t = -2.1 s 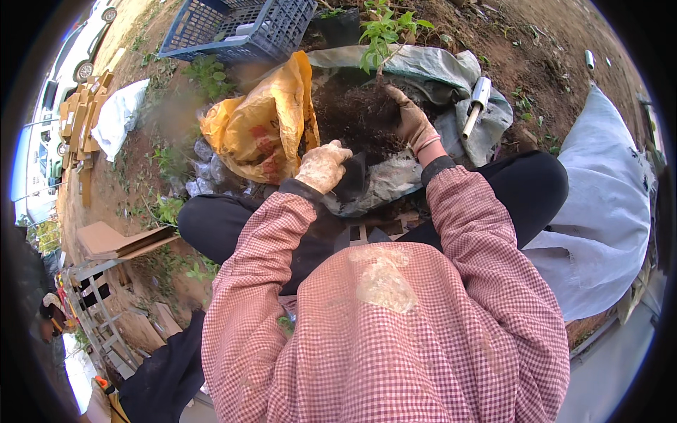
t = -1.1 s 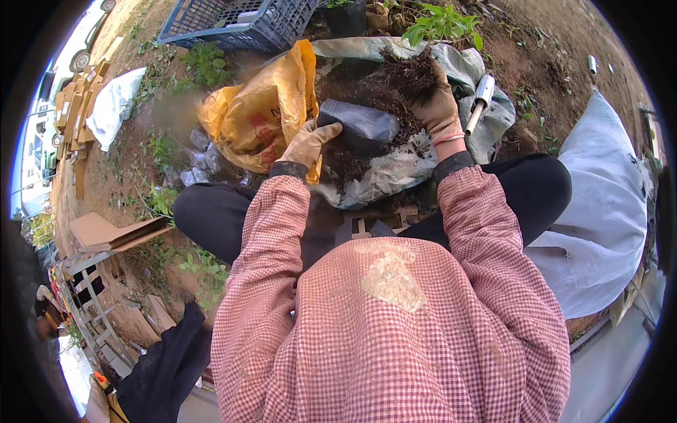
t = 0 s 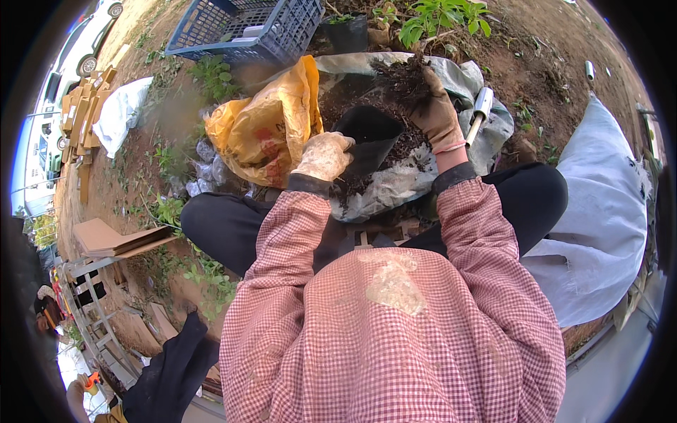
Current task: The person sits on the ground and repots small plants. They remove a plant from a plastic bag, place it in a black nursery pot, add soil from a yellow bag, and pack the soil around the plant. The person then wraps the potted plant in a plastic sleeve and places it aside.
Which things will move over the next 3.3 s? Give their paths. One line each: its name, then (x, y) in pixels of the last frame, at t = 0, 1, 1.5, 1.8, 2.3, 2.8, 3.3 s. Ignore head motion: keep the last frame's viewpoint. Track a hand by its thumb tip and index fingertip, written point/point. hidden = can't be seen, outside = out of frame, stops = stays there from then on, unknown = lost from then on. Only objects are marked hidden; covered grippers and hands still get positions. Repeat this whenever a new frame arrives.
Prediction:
branching green seedling with root ball: (418, 53) (319, 126) (307, 109) (323, 108) (340, 100) (322, 117) (314, 108)
soft black nursery pot: (366, 137) (368, 140) (353, 149) (360, 158) (368, 152) (367, 162) (355, 160)
left hand: (348, 160)/(351, 146) (351, 156)/(351, 144) (345, 139)/(324, 127) (352, 131)/(350, 124) (373, 130)/(361, 113) (358, 139)/(360, 133) (349, 133)/(337, 133)
right hand: (427, 71)/(399, 66) (389, 154)/(391, 113) (361, 133)/(359, 132) (354, 129)/(354, 126) (370, 118)/(366, 113) (377, 103)/(380, 104) (463, 126)/(471, 132)

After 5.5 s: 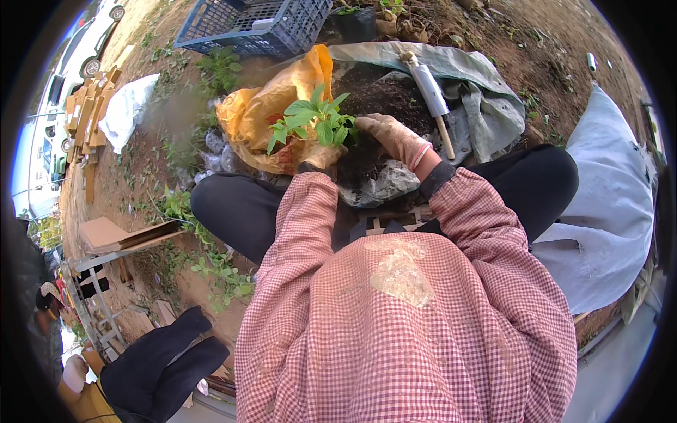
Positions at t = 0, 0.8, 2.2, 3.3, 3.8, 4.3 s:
branching green seedling with root ball: (314, 127) (307, 117) (296, 120) (324, 108) (286, 105) (304, 121)
soft black nursery pot: (358, 151) (355, 138) (354, 132) (360, 138) (350, 139) (363, 168)
left hand: (334, 151)/(339, 148) (327, 147)/(332, 147) (329, 144)/(335, 140) (366, 135)/(348, 109) (334, 113)/(333, 118) (347, 138)/(348, 131)
right hand: (364, 144)/(345, 125) (375, 120)/(374, 113) (375, 117)/(374, 107) (358, 132)/(356, 119) (347, 118)/(351, 109) (352, 149)/(342, 142)

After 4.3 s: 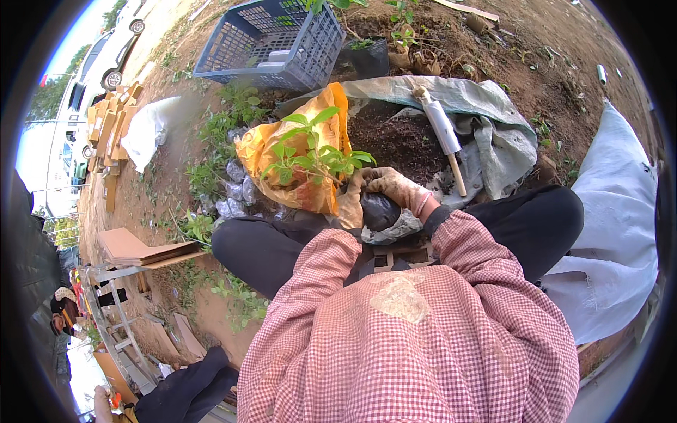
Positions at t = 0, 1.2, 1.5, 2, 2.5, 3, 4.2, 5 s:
branching green seedling with root ball: (320, 161) (301, 164) (295, 162) (290, 138) (270, 136) (270, 133) (225, 91) (131, 204)
soft black nursery pot: (377, 207) (361, 189) (355, 181) (354, 183) (352, 195) (359, 202) (327, 144) (311, 198)
plastic wrap roll on wooden stick: (442, 128) (442, 128) (443, 128) (373, 93) (315, 128) (323, 127) (371, 147) (273, 93)
left hand: (361, 179)/(362, 171) (346, 182)/(347, 174) (339, 168)/(340, 164) (334, 164)/(333, 138) (331, 165)/(343, 159) (338, 168)/(344, 161) (281, 106)/(298, 111) (228, 158)/(239, 164)
right hand: (366, 189)/(357, 181) (391, 150)/(400, 141) (444, 153)/(465, 142) (392, 142)/(380, 120) (347, 161)/(344, 132) (353, 166)/(338, 141) (392, 152)/(383, 128) (334, 154)/(310, 134)

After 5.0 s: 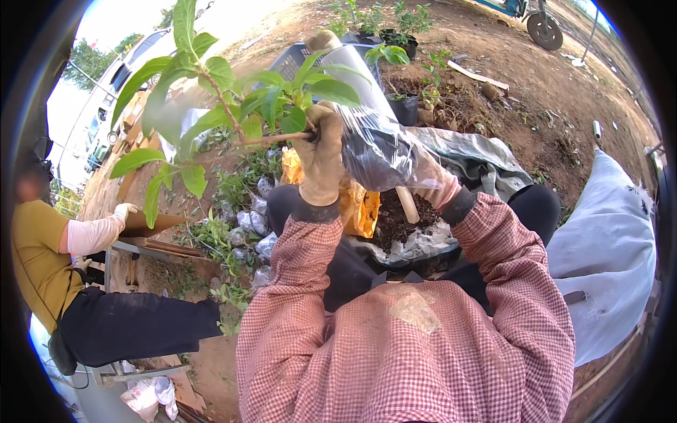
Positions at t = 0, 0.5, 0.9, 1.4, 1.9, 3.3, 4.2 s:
branching green seedling with root ball: (233, 116) (229, 130) (212, 79) (206, 244) (212, 251) (187, 187) (349, 159)
soft black nursery pot: (376, 157) (358, 156) (301, 126) (315, 216) (303, 230) (302, 204) hidden
plastic wrap roll on wooden stick: (362, 90) (350, 91) (325, 217) (262, 198) (272, 209) (272, 150) (267, 111)
left hand: (330, 112)/(331, 122) (274, 106)/(306, 115) (276, 88)/(280, 87) (258, 174)/(264, 171) (261, 219)/(276, 206) (277, 201)/(265, 182) (320, 191)/(316, 174)
right hand: (387, 145)/(370, 131) (377, 121)/(369, 123) (376, 156)/(347, 142) (322, 192)/(309, 164) (319, 221)/(321, 199) (324, 171)/(317, 169) (333, 146)/(329, 147)

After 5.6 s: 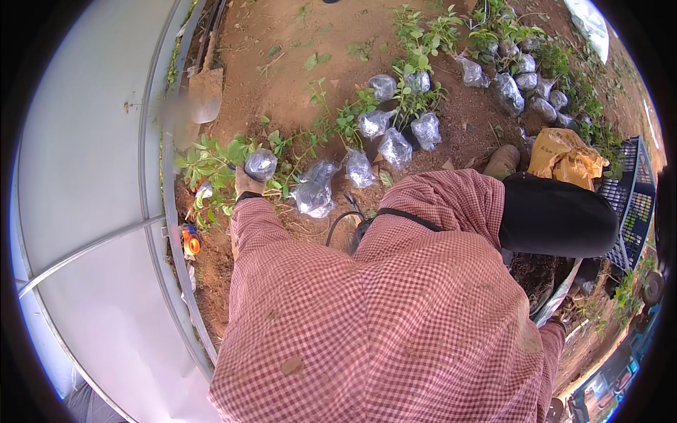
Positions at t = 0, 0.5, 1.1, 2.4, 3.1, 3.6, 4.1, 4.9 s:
branching green seedling with root ball: (220, 166) (247, 133) hidden hidden hidden hidden hidden hidden
soft black nursery pot: (260, 164) (298, 141) hidden hidden hidden hidden hidden hidden
plastic wrap roll on wooden stick: hidden hidden (515, 314) (533, 336) stops
thin-stemmed green seedling with root ball: hidden hidden hidden (594, 305) (547, 290) (538, 302) (535, 309) (535, 316)
soft black nursery pot: (592, 280) (592, 280) hidden (561, 251) (524, 232) (522, 236) (522, 241) (523, 257)
left hand: (239, 161)/(246, 157) (302, 82)/(302, 82) (606, 116)/(608, 117) (549, 254)/(562, 228) (523, 219)/(516, 202) (510, 220)/(535, 210) (547, 220)/(531, 210) (528, 259)/(535, 244)
right hand: (556, 323)/(558, 331) (535, 325)/(534, 334) (534, 320)/(531, 326) (557, 268)/(557, 268) (541, 247)/(536, 246) (533, 251)/(528, 246) (529, 254)/(528, 250) (524, 269)/(527, 262)

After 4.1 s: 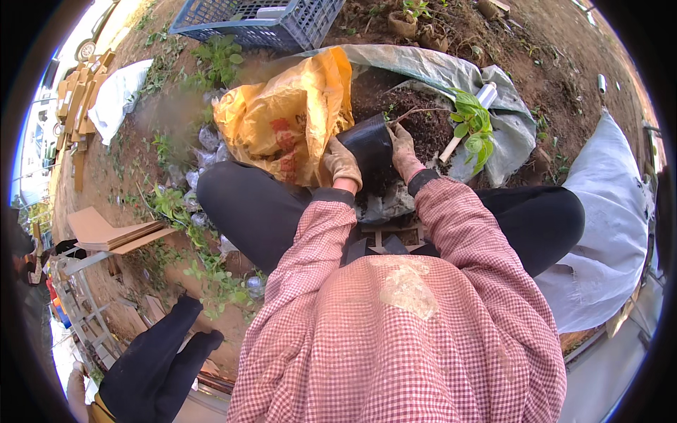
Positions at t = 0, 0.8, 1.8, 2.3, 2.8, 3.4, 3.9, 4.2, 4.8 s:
thin-stemmed green seedling with root ball: (442, 114) (452, 117) (419, 62) (411, 61) (390, 70) (373, 71) (402, 87) (398, 91) (410, 85)
soft black nursery pot: (367, 148) (384, 141) (354, 152) (369, 181) stops
left hand: (328, 132)/(329, 143) (379, 158)/(361, 139) (332, 156)/(314, 135) (399, 131)/(374, 101) (386, 127)/(353, 107) (358, 133)/(350, 110) (375, 123)/(358, 112) (370, 120)/(353, 115) (370, 125)/(352, 112)
right hand: (381, 124)/(378, 123) (402, 122)/(392, 123) (401, 81)/(400, 80) (395, 115)/(424, 101) (399, 115)/(411, 109) (396, 115)/(401, 110) (400, 114)/(405, 107) (393, 118)/(400, 110) (408, 112)/(417, 106)

